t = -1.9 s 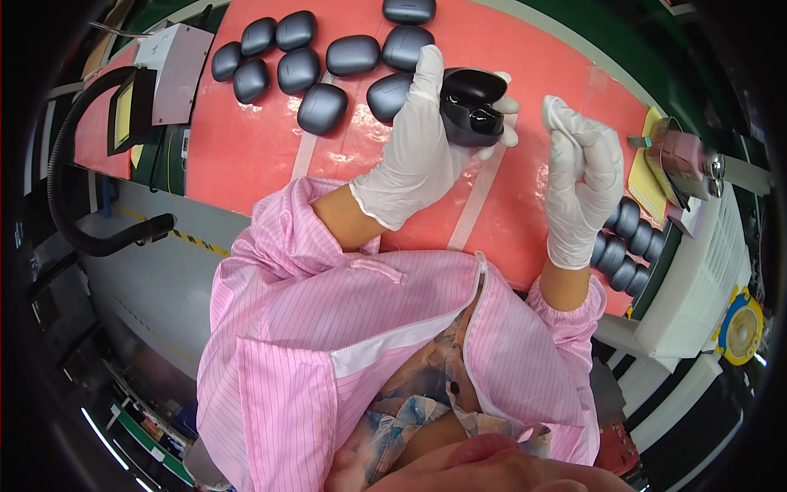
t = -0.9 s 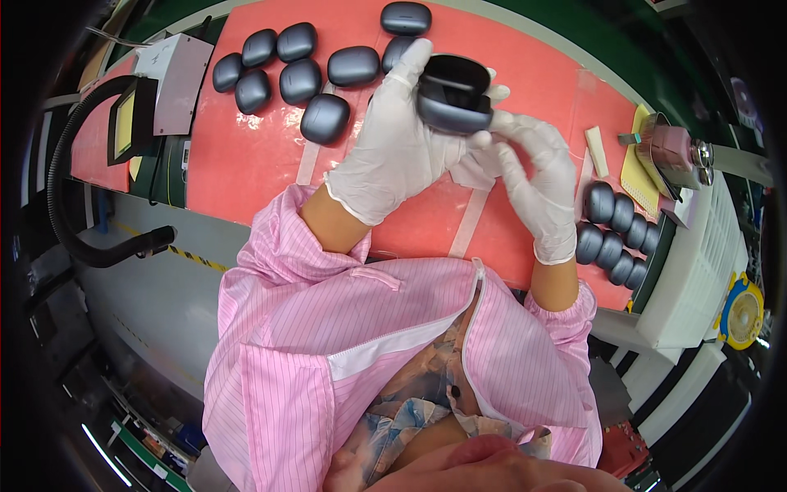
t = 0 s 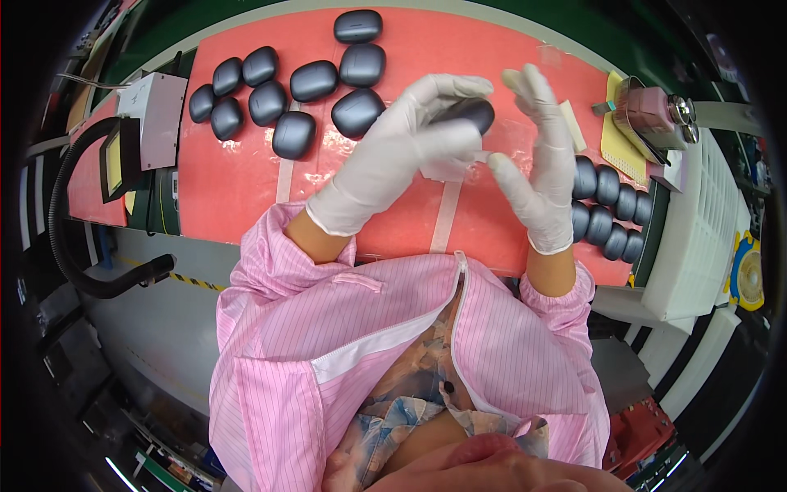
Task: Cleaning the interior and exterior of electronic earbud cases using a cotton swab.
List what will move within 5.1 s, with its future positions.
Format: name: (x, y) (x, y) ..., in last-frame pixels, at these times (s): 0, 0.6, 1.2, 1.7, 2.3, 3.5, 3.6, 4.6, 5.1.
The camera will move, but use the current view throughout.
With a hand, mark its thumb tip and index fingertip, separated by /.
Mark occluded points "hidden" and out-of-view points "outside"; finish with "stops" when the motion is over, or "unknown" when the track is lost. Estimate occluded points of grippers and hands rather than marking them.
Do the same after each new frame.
dark grey earbud case: (467, 117) (505, 162) (556, 164) stops
dark grey earbud case: hidden hidden outside outside (474, 144) (187, 250) (205, 235) (410, 114) (409, 114)
white cleaning cloth: (448, 166) (448, 166) (448, 166) (438, 155) hidden (412, 151) (417, 153) (465, 132) (440, 140)
left hand: (467, 124)/(477, 87) (464, 215)/(479, 118) outside outside (459, 171)/(463, 121) (179, 247)/(190, 234) (182, 243)/(194, 230) (375, 56)/(457, 88) (380, 59)/(454, 90)
right hand: (489, 148)/(530, 71) (503, 173)/(513, 138) (485, 163)/(491, 122) (475, 151)/(472, 127) (493, 141)/(483, 104) (432, 159)/(412, 145) (437, 160)/(417, 144) (476, 152)/(463, 138) (465, 140)/(455, 132)

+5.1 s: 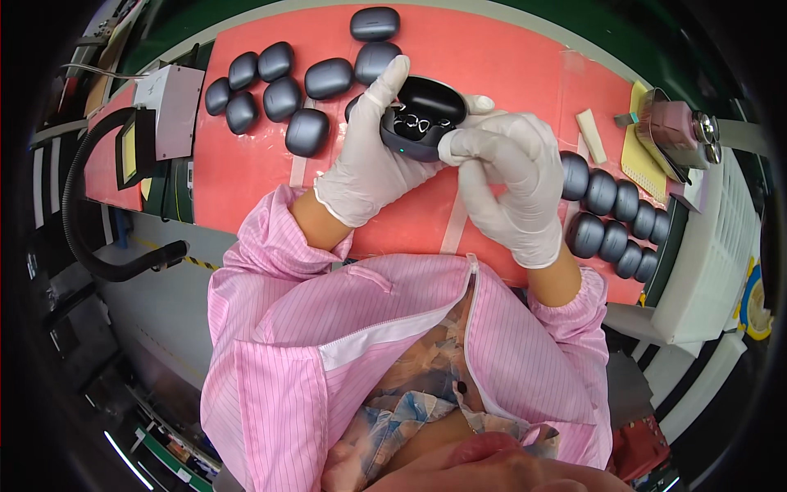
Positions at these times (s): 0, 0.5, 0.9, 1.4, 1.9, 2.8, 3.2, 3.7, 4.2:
dark grey earbud case: (422, 119) (424, 118) (423, 122) (424, 127) (426, 142) (428, 142) (432, 141) (422, 141) (435, 148)
white cleaning cloth: (453, 148) (439, 147) (471, 123) (458, 129) (454, 153) (478, 140) (472, 153) (494, 133) (501, 168)
thin cotton swab: hidden hidden hidden hidden hidden (472, 135) (474, 135) (509, 147) (488, 148)
left hand: (393, 61)/(469, 95) (381, 60)/(470, 91) (387, 64)/(461, 97) (389, 71)/(455, 102) (396, 106)/(471, 103) (386, 135)/(470, 104) (418, 140)/(466, 101) (382, 151)/(466, 101) (414, 152)/(478, 112)
right hand: (479, 149)/(467, 141) (479, 152)/(458, 139) (467, 148)/(449, 131) (486, 143)/(461, 127) (482, 161)/(471, 149) (491, 156)/(478, 135) (479, 155)/(470, 144) (508, 151)/(497, 131) (476, 160)/(472, 136)

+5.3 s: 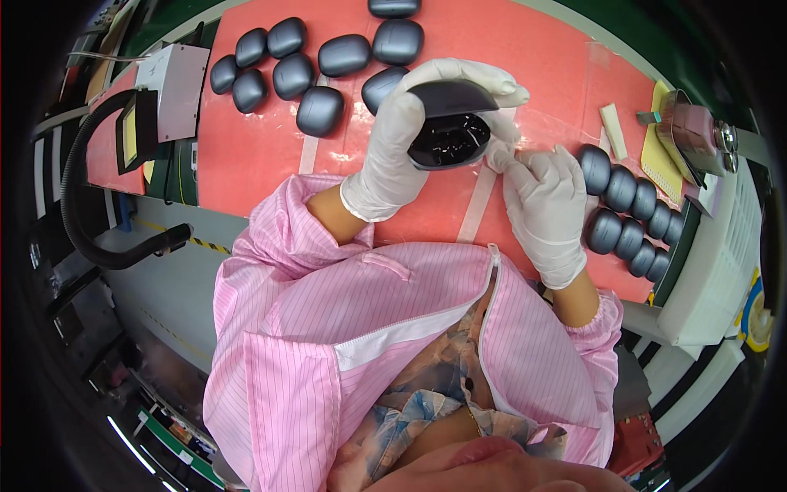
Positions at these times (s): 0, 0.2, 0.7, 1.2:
white cleaning cloth: (499, 155) (538, 144) (521, 128) (440, 207)
left hand: (399, 102)/(506, 85) (404, 88)/(505, 82) (387, 89)/(499, 73) (383, 80)/(497, 62)
right hand: (518, 172)/(512, 149) (533, 171)/(533, 154) (527, 157)/(513, 134) (475, 217)/(444, 209)

